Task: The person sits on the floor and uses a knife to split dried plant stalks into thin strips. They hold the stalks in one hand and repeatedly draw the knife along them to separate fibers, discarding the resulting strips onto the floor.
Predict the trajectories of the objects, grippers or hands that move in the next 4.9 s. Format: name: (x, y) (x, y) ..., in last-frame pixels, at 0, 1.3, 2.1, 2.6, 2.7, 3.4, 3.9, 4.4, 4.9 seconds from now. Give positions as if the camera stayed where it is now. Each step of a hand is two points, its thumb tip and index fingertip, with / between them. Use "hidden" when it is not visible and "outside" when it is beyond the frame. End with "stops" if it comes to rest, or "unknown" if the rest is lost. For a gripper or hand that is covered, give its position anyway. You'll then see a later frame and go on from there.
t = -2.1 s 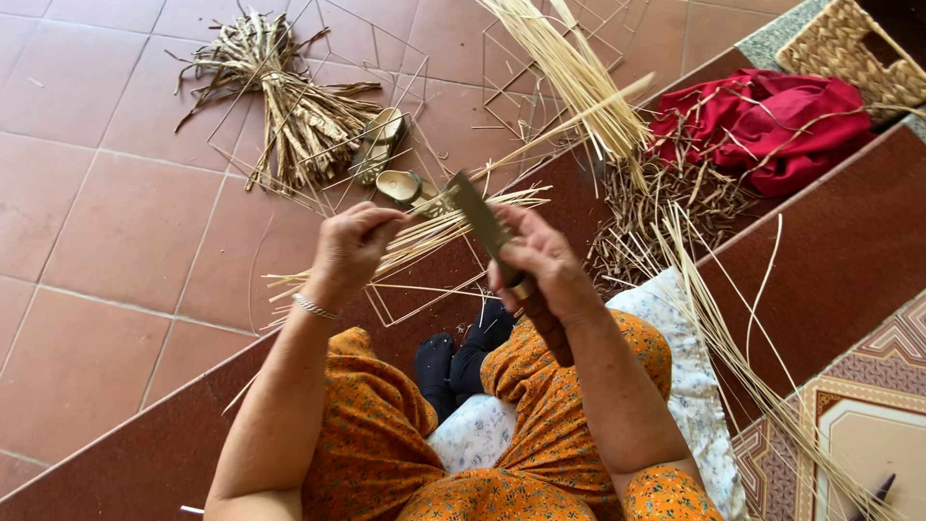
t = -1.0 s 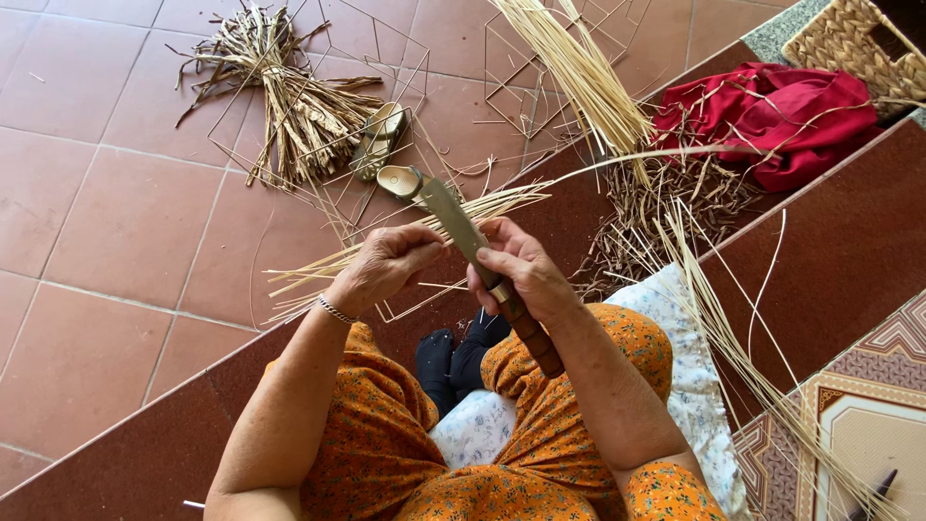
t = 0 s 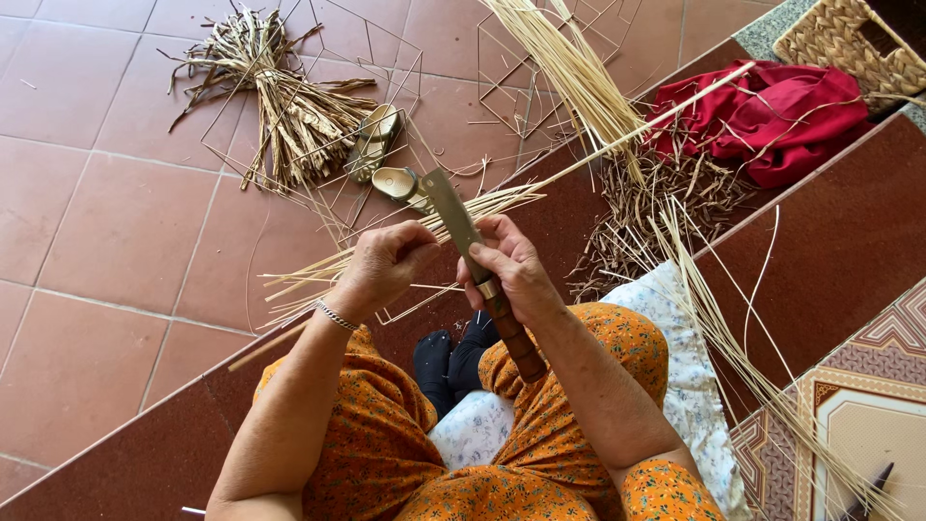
wooden-handled knife: (483, 276) (506, 256) (584, 215) (558, 228) (556, 228) (501, 252) (490, 265) (512, 250) (533, 236)
thin pale plant strip: (492, 213) (358, 265) (300, 273) (7, 24) (26, 70) (519, 183) (531, 178) (488, 205) (462, 210)
left hand: (436, 249)/(434, 244) (410, 250)/(410, 245) (354, 221)/(352, 218) (23, 46)/(39, 45) (60, 58)/(64, 66) (421, 228)/(438, 235) (434, 226)/(432, 222) (417, 239)/(417, 236) (381, 238)/(383, 231)
right hand: (476, 242)/(471, 230) (502, 224)/(499, 208) (593, 179)/(592, 158) (564, 190)/(576, 145) (557, 192)/(553, 148) (495, 222)/(483, 189) (480, 237)/(468, 211) (504, 219)/(501, 201) (532, 203)/(531, 185)

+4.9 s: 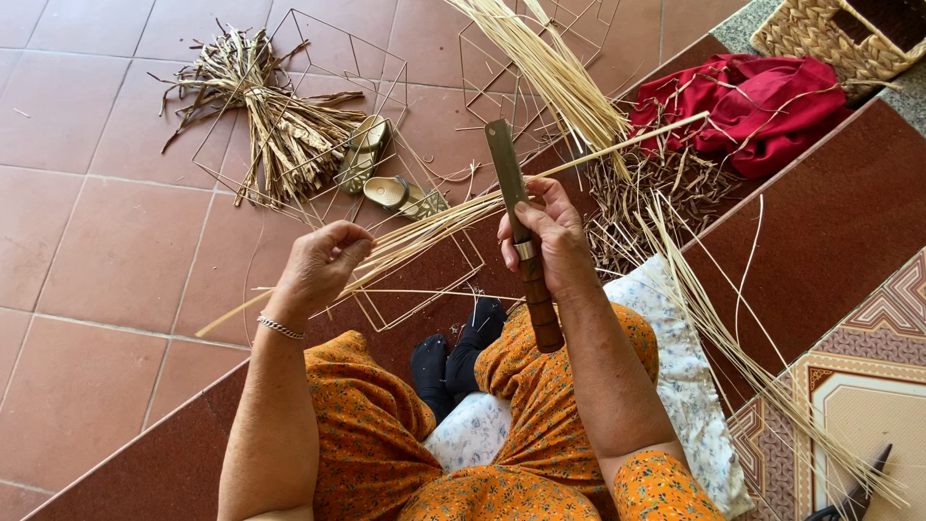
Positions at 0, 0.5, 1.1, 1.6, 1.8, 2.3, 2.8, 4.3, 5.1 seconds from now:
wooden-handled knife: (522, 237) (479, 268) (513, 245) (543, 231) (575, 214) (473, 278) (491, 264) (479, 272) (552, 226)
thin pale plant strip: (451, 214) (395, 256) (372, 257) (340, 277) (325, 275) (430, 231) (445, 225) (448, 233) (368, 259)
left hand: (372, 245)/(374, 238) (418, 250)/(418, 244) (386, 261)/(389, 256) (367, 265)/(369, 259) (351, 260)/(352, 251) (413, 246)/(414, 238) (402, 254)/(404, 245) (416, 262)/(417, 258) (333, 270)/(334, 263)
right hand: (520, 205)/(518, 187) (471, 237)/(470, 222) (508, 213)/(506, 197) (543, 197)/(541, 181) (578, 179)/(576, 164) (459, 252)/(444, 226) (481, 233)/(480, 222) (470, 242)/(470, 234) (557, 189)/(552, 177)

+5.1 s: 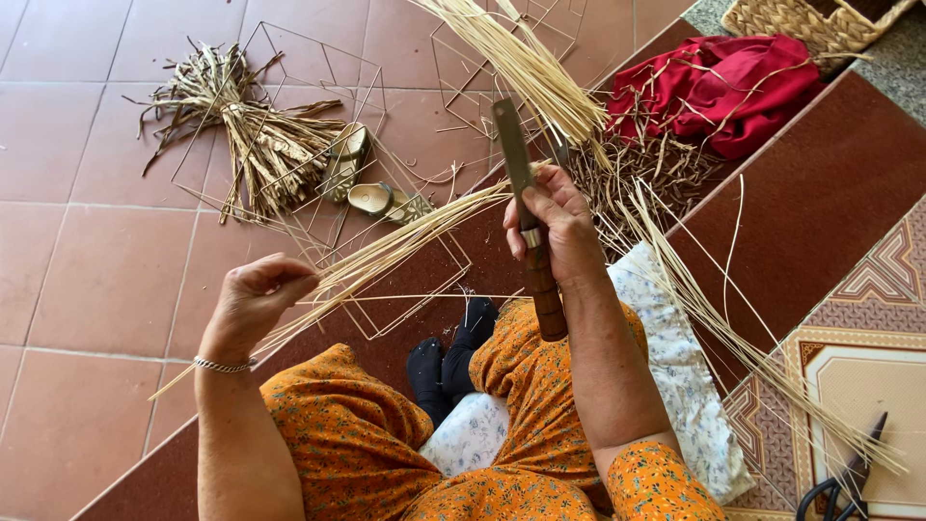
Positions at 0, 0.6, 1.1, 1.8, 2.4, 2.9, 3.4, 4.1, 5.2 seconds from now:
wooden-handled knife: (527, 223) (470, 236) (466, 221) (534, 211) (514, 213) (511, 220) (490, 238) (439, 283) (465, 263)
thin pale plant strip: (344, 271) (456, 215) (769, 305) hidden hidden hidden hidden hidden hidden
thin pale plant strip: (431, 295) (431, 295) (431, 295) (431, 295) (430, 283) (379, 226) (305, 207) (429, 204) (482, 197)
left hand: (313, 283)/(313, 276) (498, 226)/(509, 218) (760, 313)/(788, 292) (417, 265)/(419, 254) (406, 292)/(409, 284) (380, 255)/(385, 259) (294, 225)/(293, 220) (390, 246)/(388, 238) (366, 280)/(373, 272)
right hand: (528, 185)/(523, 173) (471, 202)/(464, 181) (466, 215)/(453, 193) (538, 178)/(553, 138) (511, 186)/(516, 146) (508, 191)/(505, 150) (484, 216)/(470, 174) (422, 261)/(402, 225) (452, 236)/(450, 228)

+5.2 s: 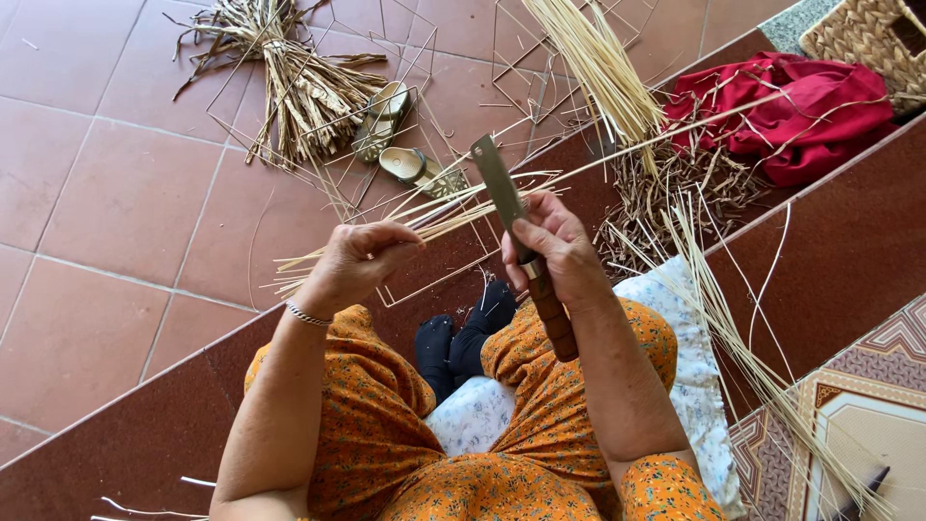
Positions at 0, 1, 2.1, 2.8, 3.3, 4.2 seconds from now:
wooden-handled knife: (525, 250) (524, 251) (584, 221) (525, 252) (534, 249) (495, 278)
thin pale plant strip: (535, 184) (475, 215) (354, 235) (181, 186) (210, 205) (345, 233)
left hand: (417, 251)/(425, 245) (402, 254)/(410, 247) (353, 226)/(356, 221) (135, 169)/(124, 176) (128, 201)/(126, 205) (447, 222)/(432, 215)
right hand: (517, 220)/(515, 212) (517, 217)/(517, 202) (587, 185)/(588, 164) (537, 200)/(500, 181) (553, 196)/(507, 173) (514, 233)/(459, 211)

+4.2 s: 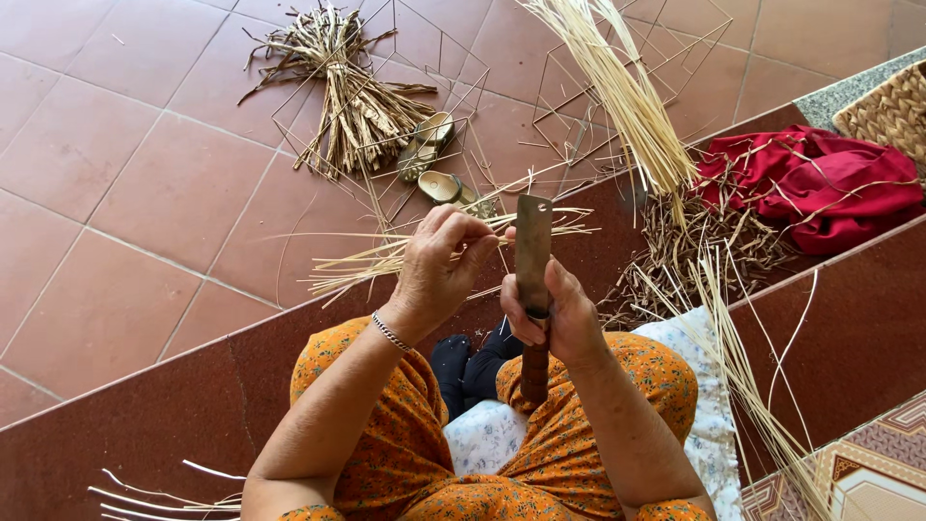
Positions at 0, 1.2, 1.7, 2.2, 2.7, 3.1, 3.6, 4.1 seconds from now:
wooden-handled knife: (534, 300) (547, 325) (547, 326) (542, 327) stops
thin pale plant strip: (398, 236) (364, 251) (366, 252) (372, 258) (374, 260) (374, 260) (371, 260) (378, 262)
left hand: (496, 240)/(483, 231) (505, 272)/(497, 265) (508, 275)/(500, 271) stops
right hand: (560, 259)/(508, 231) (575, 298)/(515, 261) (575, 300)/(513, 265) (570, 295)/(511, 263) (569, 293)/(512, 262) (572, 289)/(511, 264) (571, 294)/(512, 266) (566, 295)/(510, 267)

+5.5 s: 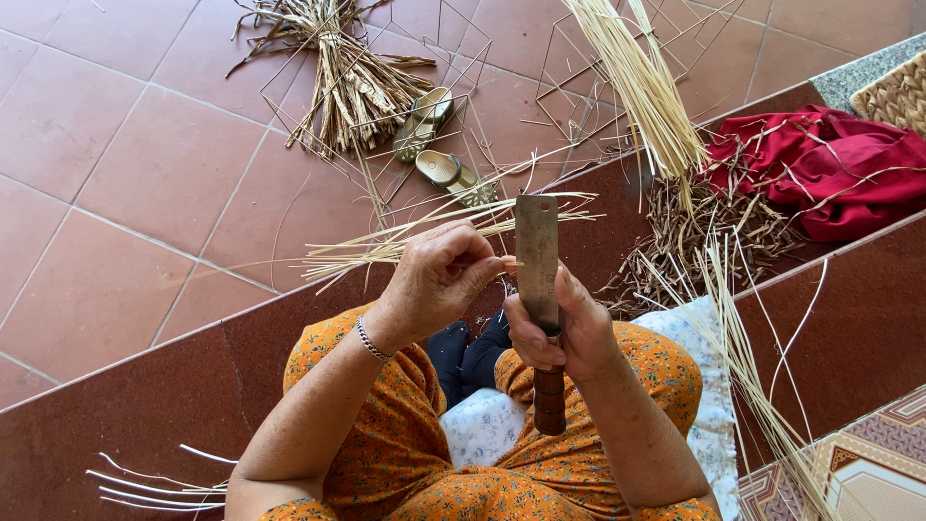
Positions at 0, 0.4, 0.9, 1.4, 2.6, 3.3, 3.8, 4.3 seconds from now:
wooden-handled knife: (543, 314) (540, 314) (536, 312) (543, 309) (561, 305) hidden hidden (665, 328)
thin pale plant strip: (369, 258) (355, 259) (364, 261) (391, 263) (411, 269) (328, 390) (340, 404) (476, 399)
left hand: (508, 268)/(485, 264) (505, 266)/(485, 264) (503, 270)/(485, 267) (513, 274)/(482, 268) (496, 275)/(499, 262) (436, 497)/(438, 486) (447, 491)/(449, 472) (499, 421)/(493, 403)
right hand: (570, 269)/(507, 257) (567, 267)/(505, 258) (564, 269)/(506, 269) (573, 272)/(521, 259) (594, 261)/(531, 256) unknown

